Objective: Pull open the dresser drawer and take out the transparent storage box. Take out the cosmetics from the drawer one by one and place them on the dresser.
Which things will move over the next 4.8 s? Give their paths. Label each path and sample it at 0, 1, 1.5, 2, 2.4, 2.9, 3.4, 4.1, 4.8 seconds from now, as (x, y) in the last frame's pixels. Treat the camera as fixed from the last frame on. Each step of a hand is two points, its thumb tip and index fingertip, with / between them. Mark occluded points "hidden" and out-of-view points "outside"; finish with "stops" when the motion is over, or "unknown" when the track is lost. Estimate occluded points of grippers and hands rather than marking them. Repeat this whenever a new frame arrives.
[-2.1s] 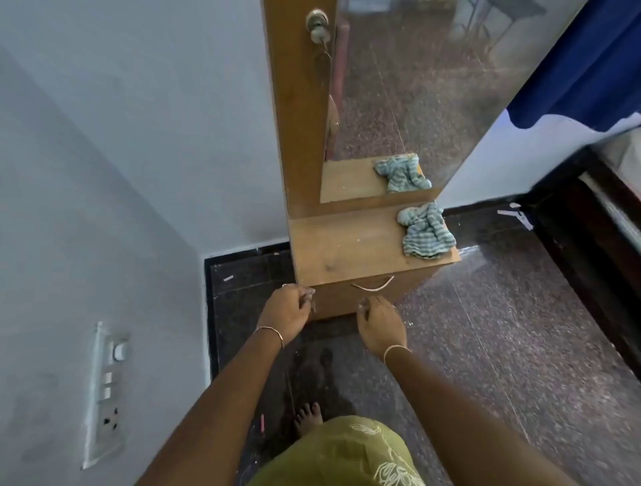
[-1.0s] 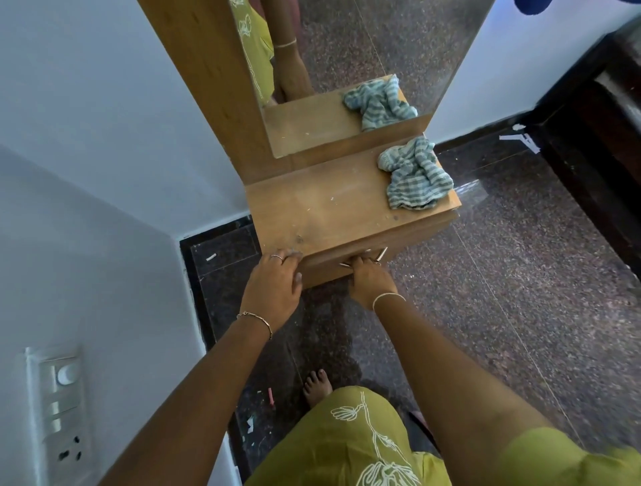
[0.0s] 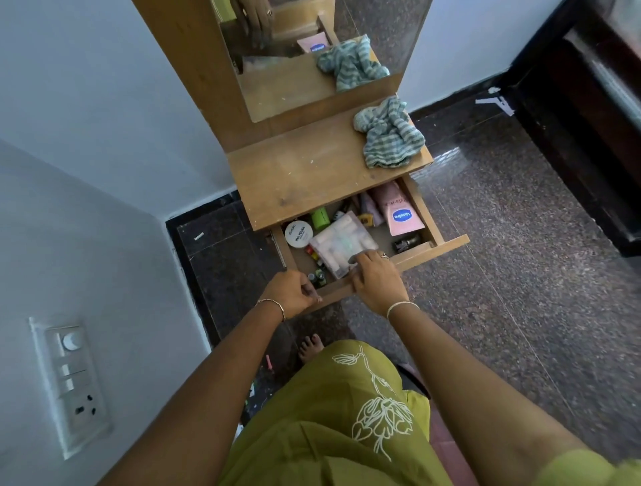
wooden dresser drawer: (361, 246) (363, 259) stops
transparent storage box: (344, 243) (345, 250) (349, 244) (320, 173) (311, 146) (319, 135) stops
green nail polish bottle: (319, 276) (319, 276) (319, 276) (319, 276) (319, 276) (319, 276) (319, 276) (327, 280) (365, 190)
blue-grey nail polish bottle: (312, 280) (312, 280) (312, 280) (312, 280) (312, 280) (312, 280) (312, 280) (315, 290) (326, 201)
left hand: (320, 299)/(312, 299) (329, 256)/(316, 254) (328, 250)/(331, 251) (308, 214)/(301, 203) (302, 184)/(297, 178) (314, 172)/(311, 159) (317, 213)/(314, 212) (312, 292)/(307, 289) (337, 204)/(331, 196)
right hand: (354, 266)/(353, 264) (361, 258)/(376, 249) (375, 242)/(374, 245) (360, 176)/(357, 187) (343, 157)/(350, 162) (345, 155)/(348, 146) (358, 213)/(359, 208) (334, 289)/(324, 282) (372, 191)/(375, 181)

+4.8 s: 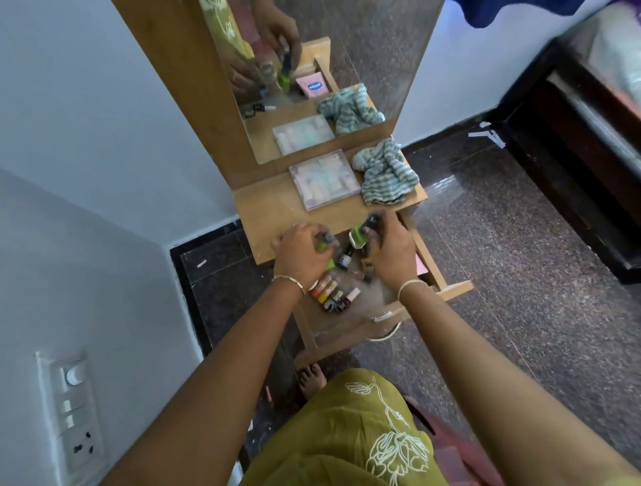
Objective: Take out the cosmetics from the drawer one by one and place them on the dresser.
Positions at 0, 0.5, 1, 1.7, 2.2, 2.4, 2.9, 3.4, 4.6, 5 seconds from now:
green nail polish bottle: (362, 233) (360, 200) stops
blue-grey nail polish bottle: (325, 240) (342, 198) stops
dark nail polish with white cap: (348, 300) (348, 300) (348, 300) (348, 300) (360, 296) (361, 277) (363, 233) (356, 213) (349, 209) (349, 209)
glitter nail polish with silver cap: (334, 300) (334, 300) (334, 300) (338, 299) (342, 297) (333, 285) (324, 247) (323, 210) (330, 209) (330, 209)
left hand: (336, 243)/(331, 235) (343, 196)/(343, 192) (345, 200)/(339, 189) (331, 301)/(334, 282) (340, 306)/(333, 285) (337, 294)/(330, 283) (334, 263)/(324, 245) (334, 219)/(326, 205) (329, 223)/(320, 211) (322, 282)/(321, 284)
right hand: (369, 230)/(372, 221) (364, 199)/(369, 189) (366, 221)/(381, 207) (360, 300)/(357, 288) (358, 295)/(361, 282) (360, 277)/(369, 269) (370, 229)/(376, 223) (364, 214)/(358, 204) (364, 231)/(371, 220) (344, 300)/(350, 280)

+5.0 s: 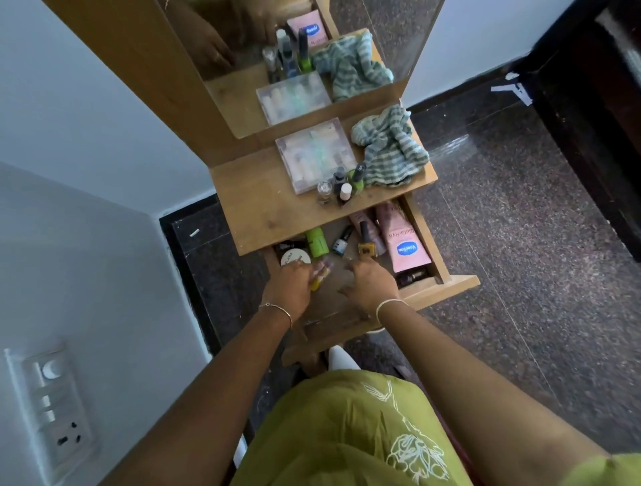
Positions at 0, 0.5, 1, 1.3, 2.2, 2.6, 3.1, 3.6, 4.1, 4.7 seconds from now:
red lip balm tube with pink cap: (317, 271) (321, 271) (324, 272) (316, 252) (309, 114) (316, 116) (318, 113) (317, 122) stops
yellow lip balm tube with pink cap: (319, 280) (330, 275) (342, 271) (341, 250) (329, 118) (335, 111) (332, 111) stops
left hand: (313, 272)/(314, 272) (320, 261)/(312, 267) (325, 273)/(314, 273) (325, 254)/(318, 263) (314, 101)/(309, 117) (322, 112)/(315, 121) (324, 107)/(319, 120) (311, 144)/(302, 130) (291, 242)/(287, 249) (293, 266)/(301, 237)
right hand: (338, 289)/(346, 267) (332, 278)/(338, 265) (331, 278)/(339, 267) (341, 256)/(344, 248) (335, 113)/(335, 102) (337, 110)/(340, 102) (332, 107)/(338, 102) (339, 113)/(356, 99) (360, 228)/(376, 225) (328, 249)/(327, 242)

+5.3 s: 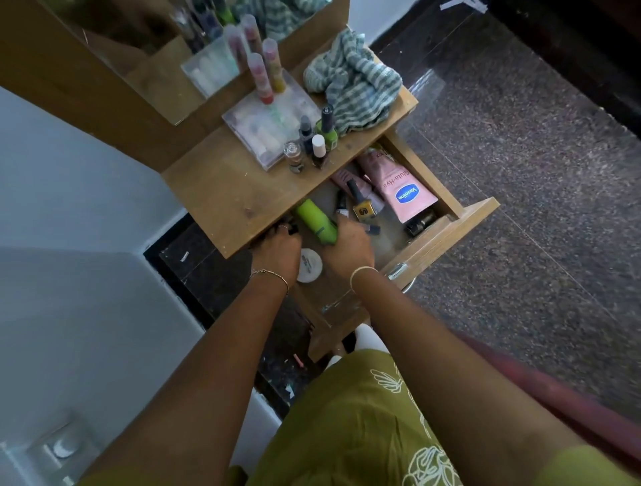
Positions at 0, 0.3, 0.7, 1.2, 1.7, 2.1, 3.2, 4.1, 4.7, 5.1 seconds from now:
lime green bottle: (317, 221) (332, 224) (347, 223) (360, 203) (331, 101) (306, 56) (295, 84) (288, 77) stops
maroon nail polish with black cap: (288, 228) (292, 227) (297, 224) (306, 219) (245, 121) (246, 103) (251, 99) stops
round white jar: (307, 266) (321, 281) stops
left hand: (287, 247)/(291, 239) (286, 238)/(294, 235) (297, 237)/(298, 234) (302, 218)/(301, 205) (232, 111)/(218, 93) (237, 99)/(233, 77) (239, 105)/(232, 82) (310, 271)/(303, 256) (307, 247)/(295, 217) (296, 254)/(293, 217)
right hand: (323, 241)/(330, 222) (328, 248)/(339, 229) (333, 246)/(347, 232) (344, 236)/(361, 199) (310, 108)/(328, 84) (294, 60)/(309, 30) (280, 89)/(295, 57) (372, 243)/(373, 241) (374, 239)/(370, 228) (376, 235)/(367, 225)

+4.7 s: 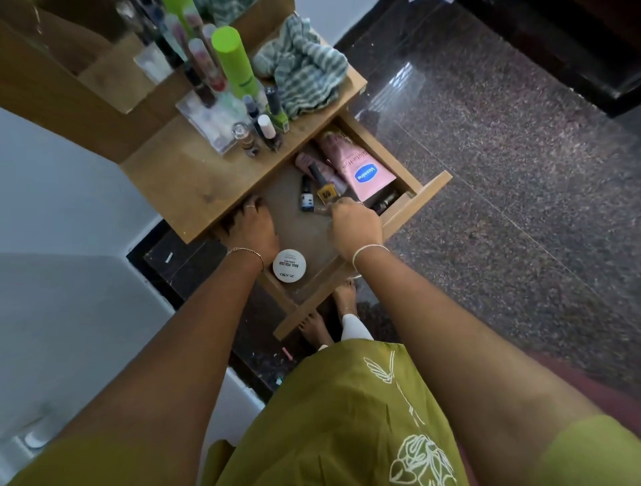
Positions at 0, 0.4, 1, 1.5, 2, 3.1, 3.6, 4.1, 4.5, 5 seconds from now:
beige bottle with dark cap: hidden hidden (273, 214) (294, 221) (192, 130) (194, 84) (203, 89) (209, 97) stops
small slim cosmetic vial: (325, 210) (325, 208) (322, 209) (320, 209) (251, 116) (222, 74) (225, 77) (225, 87) stops
left hand: (273, 231)/(260, 203) (263, 239)/(257, 203) (265, 213)/(272, 196) (289, 221)/(283, 183) (180, 129)/(165, 115) (199, 85)/(185, 71) (203, 91)/(193, 76) (199, 101)/(181, 81) (208, 137)/(185, 127) (283, 246)/(275, 228)
right hand: (337, 218)/(334, 209) (339, 215)/(332, 207) (334, 215)/(324, 192) (320, 212)/(310, 188) (255, 99)/(255, 79) (229, 61)/(194, 32) (229, 58)/(196, 47) (226, 77)/(189, 37) (243, 85)/(233, 49) (331, 216)/(335, 195)

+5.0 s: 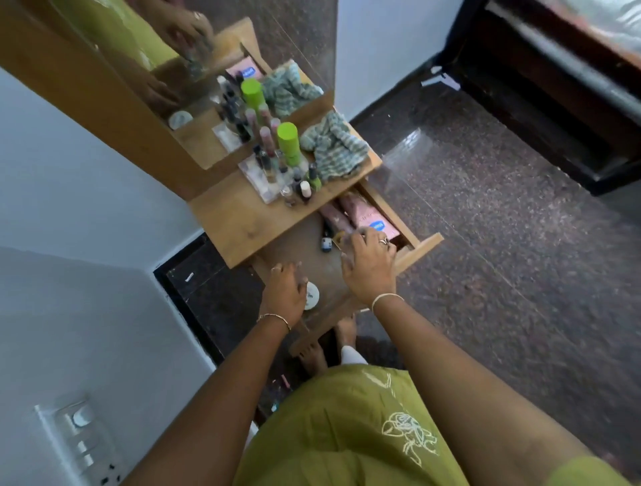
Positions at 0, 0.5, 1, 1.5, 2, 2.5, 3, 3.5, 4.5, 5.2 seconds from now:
lilac and blue lip balm tube: hidden (275, 240) (278, 235) (288, 243) (299, 251) (297, 238) (246, 190) (226, 159) (235, 151) (235, 150)
small black bottle with pale blue label: (327, 238) (327, 238) (327, 238) (324, 244) (322, 250) (333, 237) (298, 168) (309, 134) (306, 147) (305, 148)
left hand: (305, 278)/(299, 263) (293, 269)/(286, 251) (278, 253)/(274, 241) (274, 252)/(273, 235) (299, 257)/(295, 243) (304, 243)/(292, 230) (245, 191)/(246, 189) (229, 164)/(214, 149) (245, 153)/(236, 140) (232, 155)/(217, 140)
right hand: (345, 258)/(349, 242) (332, 267)/(331, 254) (327, 264)/(324, 239) (326, 254)/(325, 239) (327, 261)/(330, 247) (324, 243)/(334, 233) (300, 163)/(308, 159) (309, 126)/(314, 125) (302, 146)/(303, 141) (301, 150)/(308, 135)

